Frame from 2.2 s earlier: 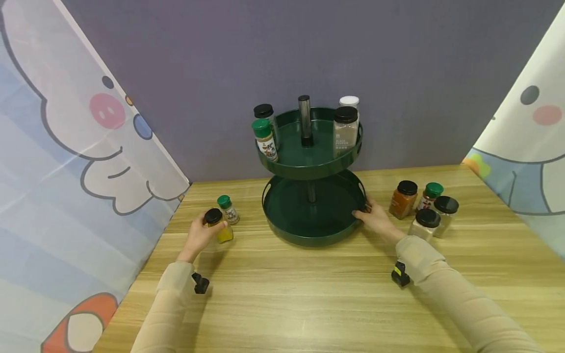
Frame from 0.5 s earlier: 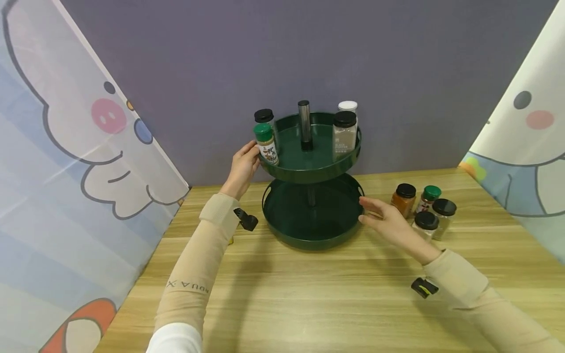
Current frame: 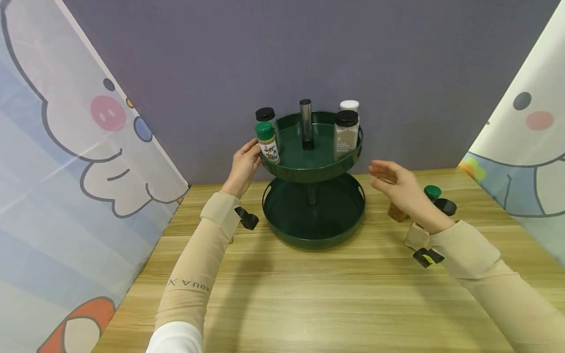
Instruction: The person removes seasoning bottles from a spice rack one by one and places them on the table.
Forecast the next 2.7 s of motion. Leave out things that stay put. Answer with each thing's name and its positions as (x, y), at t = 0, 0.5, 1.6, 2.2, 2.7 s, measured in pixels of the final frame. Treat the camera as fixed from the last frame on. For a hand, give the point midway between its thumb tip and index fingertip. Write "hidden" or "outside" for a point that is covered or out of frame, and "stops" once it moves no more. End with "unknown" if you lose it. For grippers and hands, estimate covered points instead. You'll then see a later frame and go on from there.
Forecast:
right hand: (374, 169) (370, 130) (351, 125) (348, 128) (337, 130)

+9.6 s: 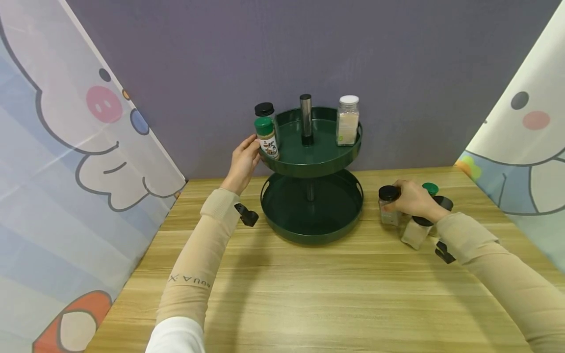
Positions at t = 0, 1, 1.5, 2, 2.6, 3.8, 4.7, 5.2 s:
right hand: (390, 201) (388, 208) (389, 208) (390, 208) (392, 207) (393, 206) (387, 165) (384, 121)

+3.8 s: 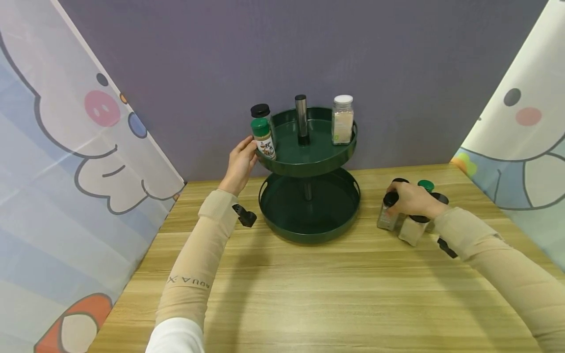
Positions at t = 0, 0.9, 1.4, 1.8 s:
right hand: (389, 204) (382, 163) (378, 120) (365, 103)

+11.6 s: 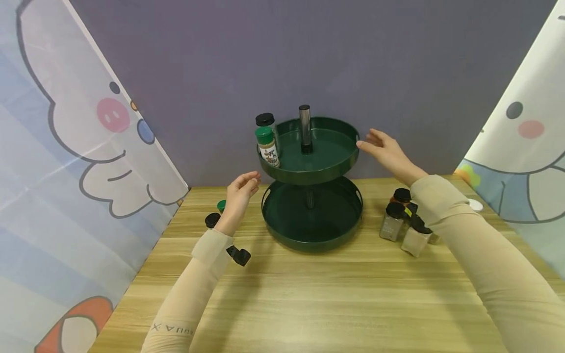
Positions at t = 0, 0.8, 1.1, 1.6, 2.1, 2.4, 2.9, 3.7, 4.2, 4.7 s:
green-capped seasoning bottle with white label: (267, 147) (267, 147) (267, 147) (267, 147) (267, 147) (267, 146) (267, 146) (266, 146) (264, 141) (250, 126)
left hand: (255, 176) (259, 184) (257, 180) (255, 162) (258, 138) (260, 133) (266, 133) (265, 132) (261, 125) (244, 109)
right hand: (369, 132) (357, 132) stops

